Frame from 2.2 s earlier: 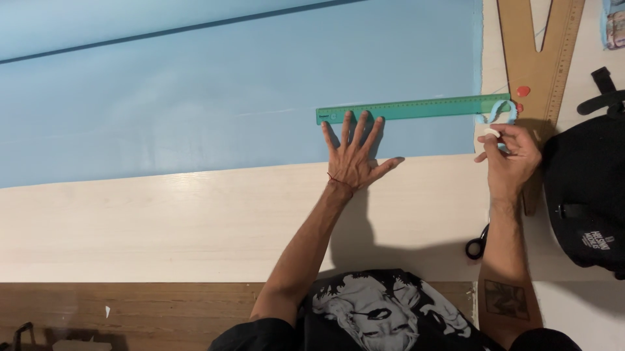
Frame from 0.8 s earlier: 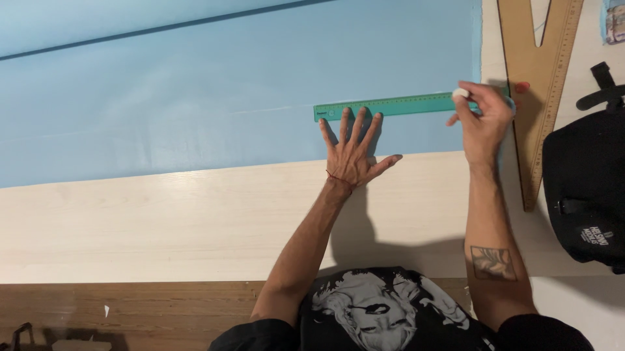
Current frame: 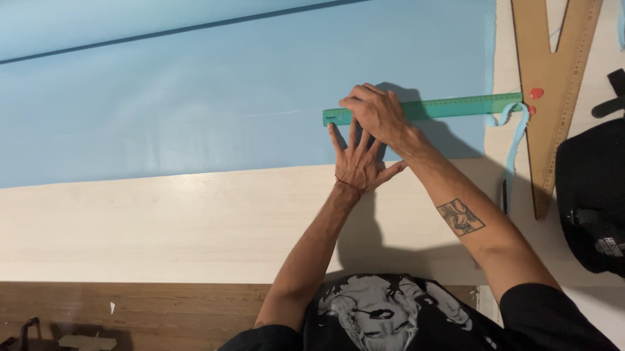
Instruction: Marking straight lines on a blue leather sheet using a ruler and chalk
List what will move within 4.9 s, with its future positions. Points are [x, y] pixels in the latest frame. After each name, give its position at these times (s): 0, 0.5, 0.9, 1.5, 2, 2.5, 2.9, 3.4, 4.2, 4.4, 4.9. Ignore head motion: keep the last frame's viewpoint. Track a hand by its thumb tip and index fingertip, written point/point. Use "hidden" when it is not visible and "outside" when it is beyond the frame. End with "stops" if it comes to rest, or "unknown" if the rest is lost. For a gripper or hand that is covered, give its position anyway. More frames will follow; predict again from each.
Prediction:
green plastic ruler: [423, 109] [419, 111] [412, 129] [349, 171] [349, 158] [347, 157] [347, 159] [350, 163] [394, 142] [398, 141] [426, 130]
white tailor's chalk: [419, 102] [458, 107] [493, 111] [414, 181] [411, 194] [429, 181] [440, 172] [443, 181] [492, 158] [495, 157] [530, 138]
left hand: [406, 166]/[389, 124] [408, 166]/[390, 119] [395, 179]/[381, 137] [350, 201]/[337, 173] [334, 186]/[319, 161] [291, 177]/[268, 157] [289, 189]/[270, 165] [289, 194]/[279, 177] [345, 177]/[325, 156] [350, 180]/[326, 155] [363, 183]/[344, 149]
right hand: [345, 106]/[345, 106] [509, 87]/[493, 88] [494, 114]/[491, 112] [414, 182]/[411, 171] [408, 195]/[406, 189] [428, 183]/[428, 178] [438, 172]/[441, 167] [441, 179]/[444, 175] [490, 154]/[491, 149] [494, 154]/[494, 147] [528, 138]/[530, 133]

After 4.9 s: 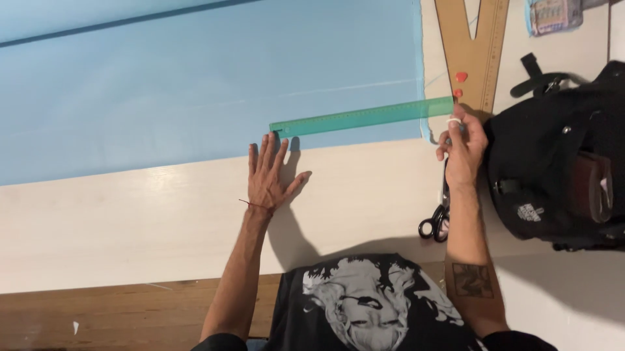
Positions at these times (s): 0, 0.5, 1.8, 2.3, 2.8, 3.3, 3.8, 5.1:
green plastic ruler: [362, 118] [368, 112] [374, 107] [372, 107] [374, 106] [377, 106] [378, 106] [368, 108]
white tailor's chalk: [454, 121] [449, 128] [416, 124] [417, 122] [420, 119] [421, 119] [402, 110] [296, 102]
left hand: [309, 173]/[288, 140] [312, 164]/[292, 131] [334, 157]/[318, 121] stops
right hand: [452, 121]/[453, 116] [449, 127]/[448, 126] [413, 123]/[413, 121] [414, 122]/[413, 120] [416, 119]/[415, 117] [417, 119]/[416, 117] [397, 108]/[400, 103] [297, 102]/[294, 97]

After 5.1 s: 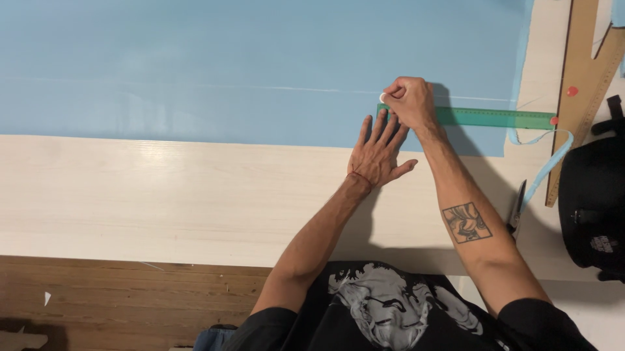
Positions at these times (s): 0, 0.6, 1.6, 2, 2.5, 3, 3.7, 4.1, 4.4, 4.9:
green plastic ruler: [467, 117] [467, 116] [468, 116] [469, 116] [436, 116] [370, 113] [357, 112] [342, 107] stops
white tailor's chalk: [383, 98] [383, 98] [384, 93] [395, 80] [445, 128] [398, 136] [436, 134] [403, 134] stops
small red plastic piece: [554, 121] [554, 121] [554, 121] [554, 121] [522, 120] [457, 115] [503, 122] stops
left hand: [418, 163]/[409, 121] [418, 162]/[409, 119] [419, 162]/[410, 118] [418, 161]/[410, 118] [388, 161]/[378, 120] [327, 158]/[313, 117] [316, 152]/[299, 116] [307, 140]/[281, 112] stops
right hand: [385, 97]/[382, 92] [386, 96]/[383, 92] [382, 91]/[381, 86] [396, 77]/[394, 71] [444, 128]/[448, 123] [394, 136]/[396, 134] [434, 133]/[436, 132] [399, 136]/[401, 133] stops

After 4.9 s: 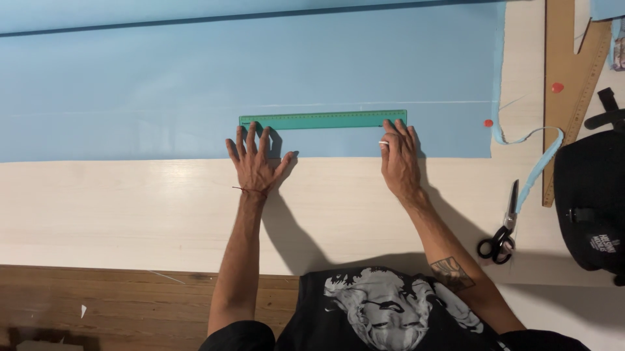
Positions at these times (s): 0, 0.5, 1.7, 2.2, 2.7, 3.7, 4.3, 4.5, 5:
green plastic ruler: [323, 120] [325, 120] [316, 122] [307, 126] [306, 127] [308, 125] [311, 124] [312, 125] [318, 125]
white tailor's chalk: [384, 143] [387, 142] [321, 123] [252, 112] [254, 113] [250, 108] [260, 101] [330, 133] [398, 149]
left hand: [294, 153]/[268, 128] [290, 152]/[268, 128] [284, 170]/[265, 130] stops
right hand: [379, 144]/[381, 142] [385, 142]/[385, 141] [320, 124]/[324, 119] [252, 114]/[253, 107] [253, 114]/[254, 106] [249, 111]/[249, 103] [259, 97]/[262, 91] [329, 133]/[335, 128] [400, 151]/[402, 143]

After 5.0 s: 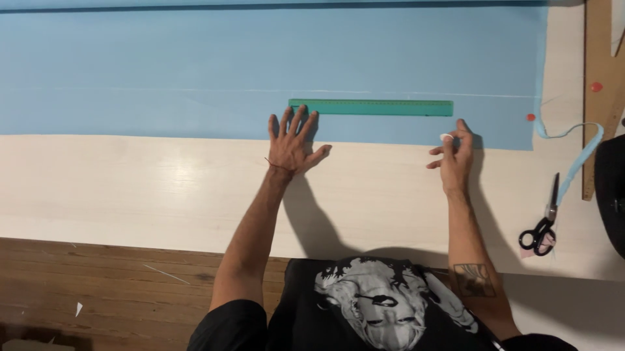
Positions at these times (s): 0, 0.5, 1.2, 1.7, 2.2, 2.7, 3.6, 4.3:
green plastic ruler: [371, 107] [368, 108] [271, 120] [249, 114] [252, 108] [256, 108] [245, 108] [239, 112]
white tailor's chalk: [446, 137] [442, 132] [333, 144] [306, 134] [305, 129] [308, 128] [187, 99] [194, 101]
left hand: [330, 149]/[317, 113] [327, 154]/[313, 116] [234, 162]/[223, 126] [215, 150]/[203, 119] [218, 150]/[203, 116] [219, 151]/[203, 115] [214, 157]/[202, 119] [218, 160]/[207, 119]
right hand: [449, 137]/[450, 130] [445, 128]/[444, 119] [333, 142]/[337, 142] [302, 133]/[307, 134] [300, 128]/[305, 127] [305, 128]/[307, 126] [186, 101]/[186, 94] [193, 105]/[196, 97]

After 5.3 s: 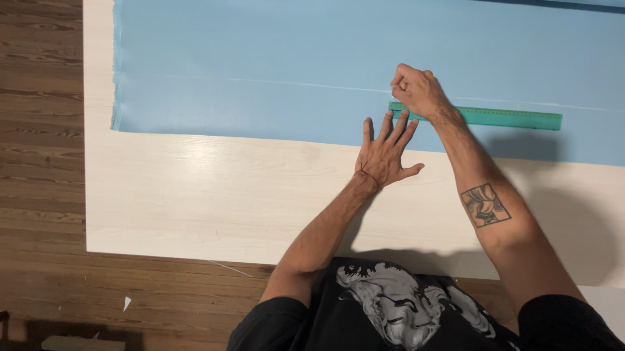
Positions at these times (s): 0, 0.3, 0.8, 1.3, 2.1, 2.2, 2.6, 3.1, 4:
green plastic ruler: [476, 116] [476, 116] [477, 117] [474, 118] [434, 122] [415, 119] [351, 112] [347, 113] [345, 110]
white tailor's chalk: hidden hidden [432, 80] [538, 139] [509, 141] [493, 140] [433, 132] [403, 141] [399, 137]
left hand: [424, 166]/[416, 120] [423, 166]/[415, 120] [422, 166]/[415, 120] [422, 168]/[414, 122] [385, 165]/[374, 125] [366, 162]/[354, 124] [303, 151]/[290, 114] [299, 152]/[285, 116] [299, 151]/[283, 113]
right hand: [393, 92]/[396, 85] [393, 91]/[396, 87] [438, 72]/[439, 67] [542, 137]/[542, 136] [516, 141]/[515, 134] [500, 138]/[501, 126] [436, 129]/[438, 130] [402, 138]/[403, 137] [395, 136]/[397, 134]

